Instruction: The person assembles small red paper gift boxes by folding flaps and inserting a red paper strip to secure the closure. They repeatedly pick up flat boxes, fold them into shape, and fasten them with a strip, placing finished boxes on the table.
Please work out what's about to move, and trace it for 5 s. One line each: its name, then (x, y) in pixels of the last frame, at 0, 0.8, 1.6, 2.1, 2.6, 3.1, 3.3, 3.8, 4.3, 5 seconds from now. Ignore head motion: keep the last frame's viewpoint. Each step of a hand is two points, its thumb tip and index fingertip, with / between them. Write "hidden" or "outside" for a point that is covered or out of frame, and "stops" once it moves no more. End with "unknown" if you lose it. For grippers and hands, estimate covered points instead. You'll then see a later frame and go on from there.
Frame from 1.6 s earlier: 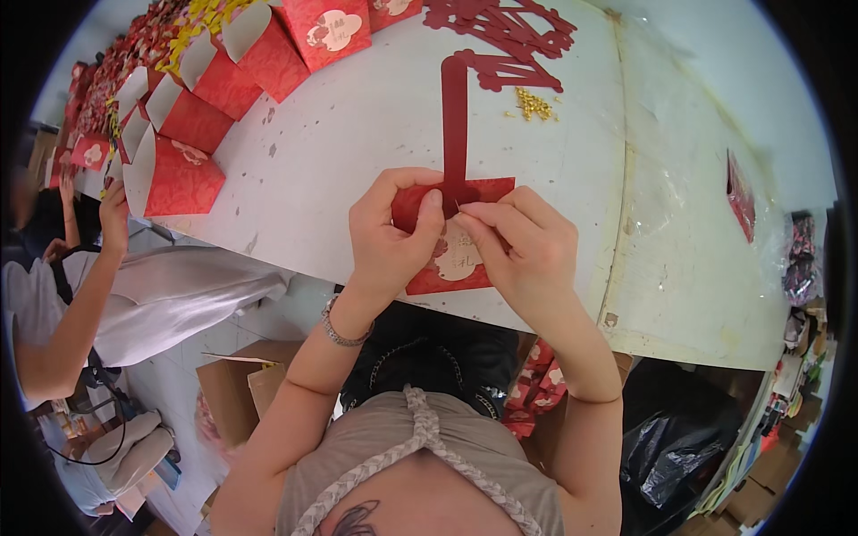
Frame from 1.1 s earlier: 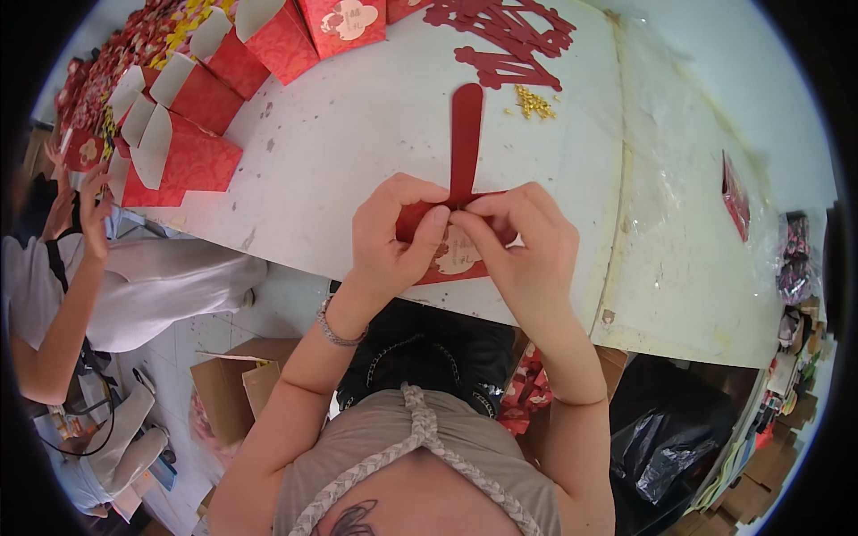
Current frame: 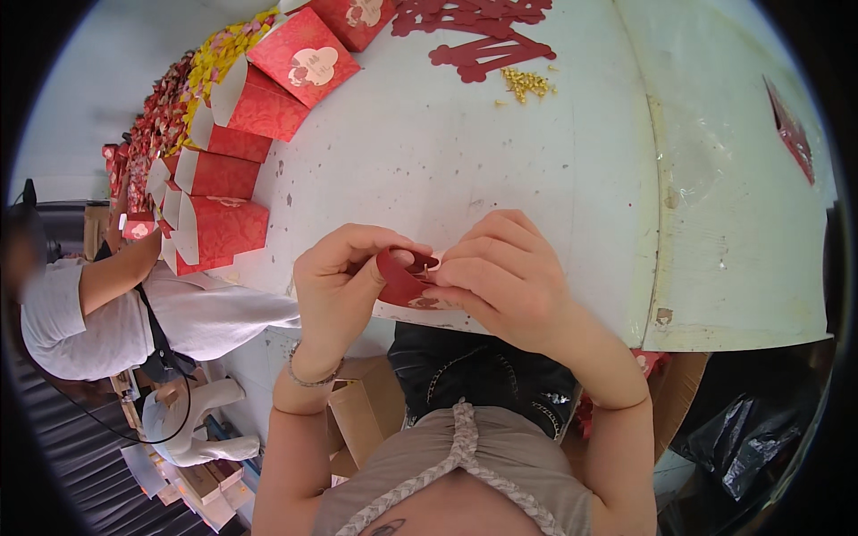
red paper gift box: (422, 287) (422, 277) (436, 282) (454, 273) (441, 282) (441, 282) (444, 278) (433, 310) (568, 386) hidden
red paper gift box: (221, 228) (221, 228) (221, 228) (221, 228) (221, 228) (221, 228) (221, 228) (221, 228) (206, 232) (455, 214)
dark red paper strip: (397, 275) (412, 303) (414, 298) (414, 303) (416, 297) (419, 286) (429, 280) (448, 289) (603, 345) hidden
left hand: (399, 250)/(407, 243) (420, 306)/(424, 272) (425, 299)/(435, 272) (422, 294)/(428, 267) (419, 296)/(425, 271) (422, 293)/(418, 277) (420, 285)/(402, 259) (432, 283)/(390, 247) (231, 224)/(175, 226) (396, 281)/(365, 208)
right hand: (437, 297)/(446, 275) (444, 304)/(448, 287) (445, 293)/(446, 288) (441, 300)/(452, 288) (443, 295)/(451, 289) (443, 293)/(466, 293) (447, 294)/(470, 295) (456, 284)/(423, 272) (596, 355)/(588, 340) (458, 267)/(497, 212)

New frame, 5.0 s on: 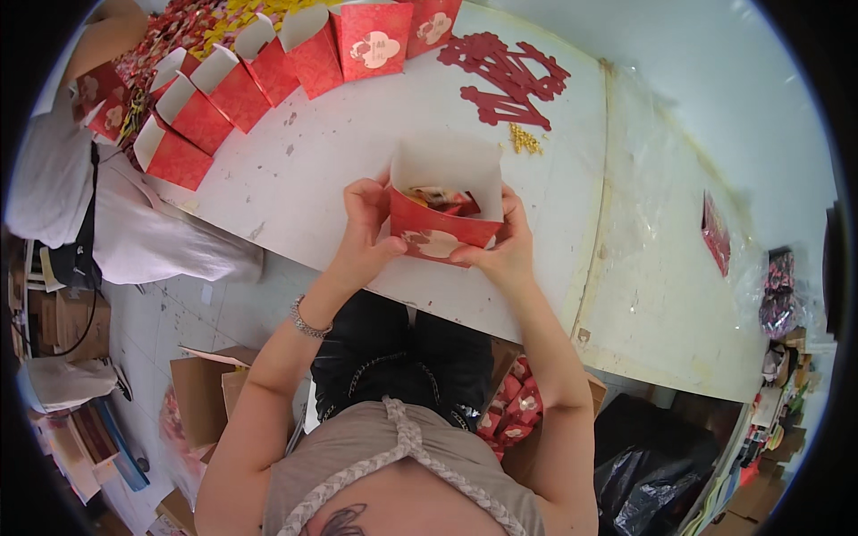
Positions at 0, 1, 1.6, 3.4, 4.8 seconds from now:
red paper gift box: (445, 214) (436, 243) (423, 259) (422, 212) (434, 254)
dark red paper strip: hidden hidden hidden (432, 114) (426, 271)
left hand: (406, 242)/(388, 178) (416, 196)/(419, 177) (418, 198)/(419, 194) (422, 149)/(424, 137) (413, 214)/(418, 212)
right hand: (445, 253)/(486, 221) (464, 204)/(469, 182) (456, 211)/(452, 202) (456, 181)/(452, 162) (444, 242)/(446, 231)

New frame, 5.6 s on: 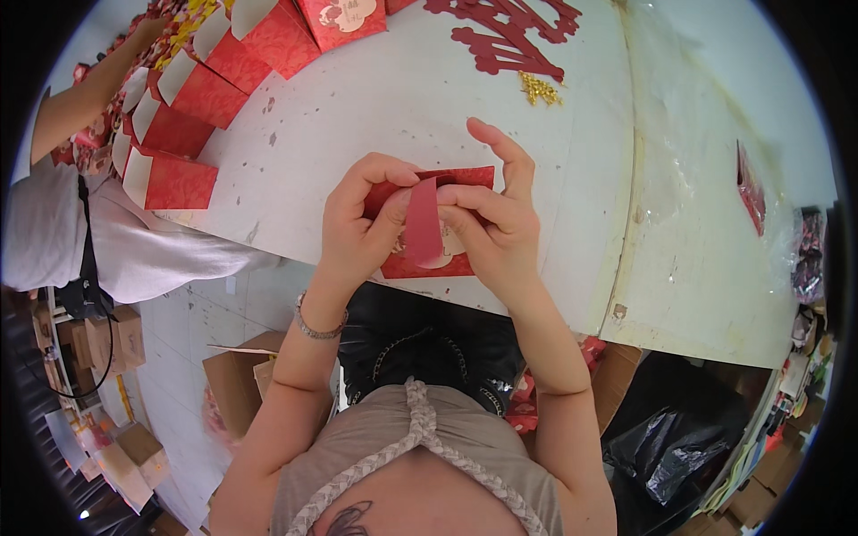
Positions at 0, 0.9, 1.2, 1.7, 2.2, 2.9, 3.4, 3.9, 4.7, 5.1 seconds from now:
red paper gift box: (436, 228) (425, 241) (421, 246) (422, 245) (426, 248) (414, 252) (435, 259) (433, 266) hidden hidden
red paper gift box: (170, 181) (170, 181) (170, 181) (170, 181) (170, 181) (170, 181) (170, 181) (170, 181) (419, 175) (454, 212)
dark red paper strip: (424, 224) (432, 130) (430, 154) (390, 208) (382, 248) (386, 237) (413, 229) (449, 236) hidden hidden
left hand: (409, 190)/(410, 179) (416, 178)/(419, 161) (384, 137)/(445, 118) (386, 184)/(397, 185) (388, 241)/(393, 217) (387, 240)/(397, 219) (404, 244)/(403, 226) (415, 249)/(415, 224) (382, 205)/(327, 147) (418, 188)/(408, 182)
right hand: (433, 213)/(434, 200) (432, 211)/(456, 183) (426, 220)/(450, 200) (424, 241)/(451, 227) (421, 244)/(439, 224) (417, 248)/(434, 237) (428, 249)/(429, 217) (452, 244)/(435, 227) (435, 240)/(474, 205) (482, 196)/(501, 189)

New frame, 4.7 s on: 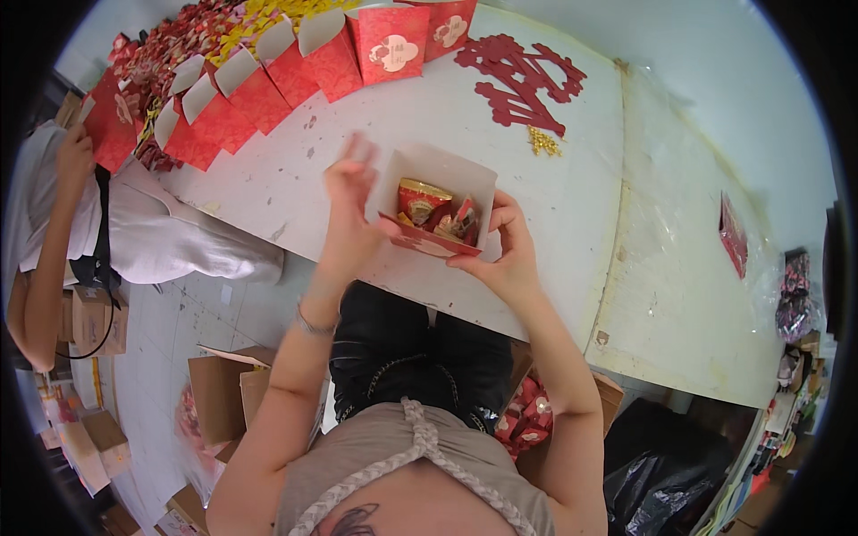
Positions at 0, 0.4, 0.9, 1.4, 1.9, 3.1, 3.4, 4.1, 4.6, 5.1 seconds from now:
red paper gift box: (436, 208) (461, 245) (462, 251) (457, 262) (447, 270) (421, 209) (442, 221) (457, 253) (472, 254) (464, 261)
dark red paper strip: hidden hidden hidden hidden hidden (510, 98) (488, 128) (472, 147) (468, 264) (520, 230)
left hand: (416, 214)/(376, 163) (440, 212)/(431, 207) (454, 197)/(451, 178) (461, 206)/(457, 198) (451, 209)/(450, 211) (414, 140)/(410, 133) (450, 150)/(453, 146) (461, 197)/(458, 182) (462, 219)/(466, 212) (464, 230)/(461, 217)
right hand: (448, 258)/(484, 231) (491, 225)/(507, 220) (486, 211)/(497, 188) (488, 207)/(486, 199) (483, 226)/(478, 223) (529, 112)/(530, 111) (494, 190)/(488, 175) (559, 188)/(565, 178) (480, 252)/(486, 237) (484, 234)/(501, 225)

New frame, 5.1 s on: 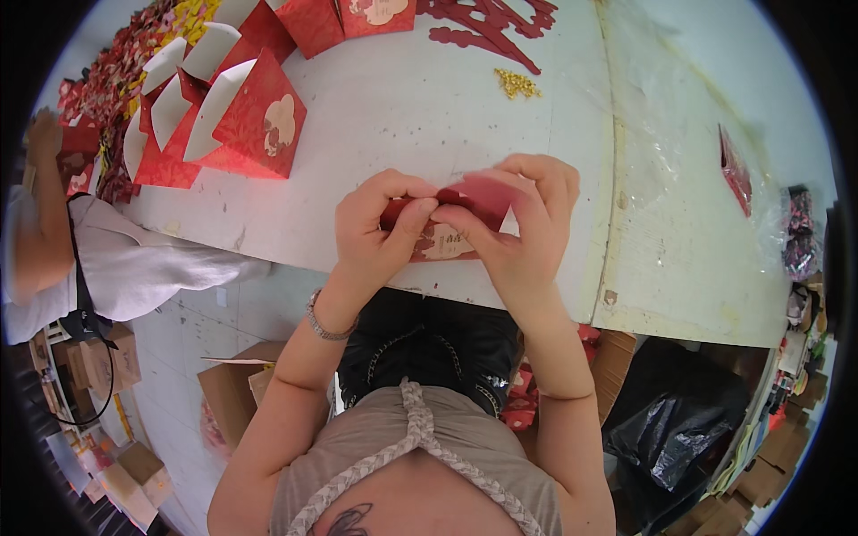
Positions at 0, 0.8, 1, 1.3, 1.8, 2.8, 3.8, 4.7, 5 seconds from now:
red paper gift box: (445, 228) (416, 212) (441, 207) (444, 201) (439, 208) (454, 244) hidden hidden hidden
red paper gift box: (251, 119) (251, 119) (251, 119) (251, 119) (251, 119) (251, 119) (402, 153) (434, 204) (432, 207)
dark red paper strip: (499, 194) (426, 195) (411, 213) (405, 217) (421, 257) (465, 212) hidden hidden hidden
left hand: (431, 205)/(425, 189) (396, 177)/(428, 165) (397, 191)/(411, 181) (399, 200)/(398, 185) (414, 252)/(435, 217) (433, 237)/(434, 218) (341, 129)/(348, 111) (372, 168)/(371, 161) (374, 197)/(381, 191)
right hand: (456, 206)/(474, 193) (430, 236)/(462, 224) (422, 244)/(457, 232) (430, 241)/(460, 229) (432, 255)/(451, 229) (443, 240)/(477, 229) (405, 199)/(450, 169) (494, 175)/(481, 148) (471, 191)/(465, 180)

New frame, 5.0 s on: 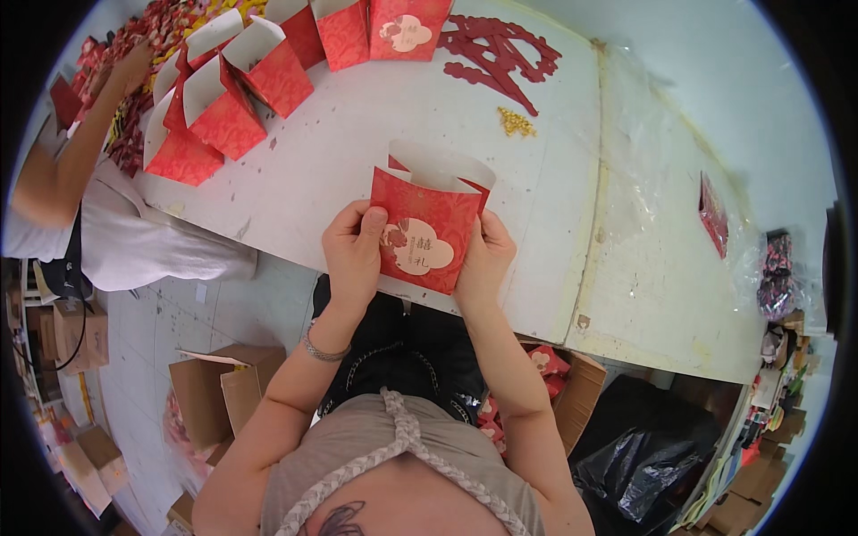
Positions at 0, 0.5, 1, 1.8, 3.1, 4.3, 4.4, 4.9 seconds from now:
red paper gift box: (426, 224) (431, 221) (427, 226) (421, 250) (410, 275) (399, 190) (397, 189) (425, 208)
dark red paper strip: hidden hidden hidden hidden hidden (488, 81) (481, 83) (477, 99)
left hand: (378, 205)/(384, 202) (404, 180)/(407, 176) (409, 179)/(416, 157) (421, 201)/(422, 175) (410, 194)/(409, 202) (385, 138)/(376, 128) (391, 134)/(384, 125) (423, 150)/(424, 141)
right hand: (465, 211)/(460, 202) (450, 210)/(463, 202) (459, 197)/(463, 189) (461, 200)/(455, 194) (433, 239)/(425, 234) (489, 59)/(493, 58) (491, 68)/(496, 68) (471, 154)/(459, 141)

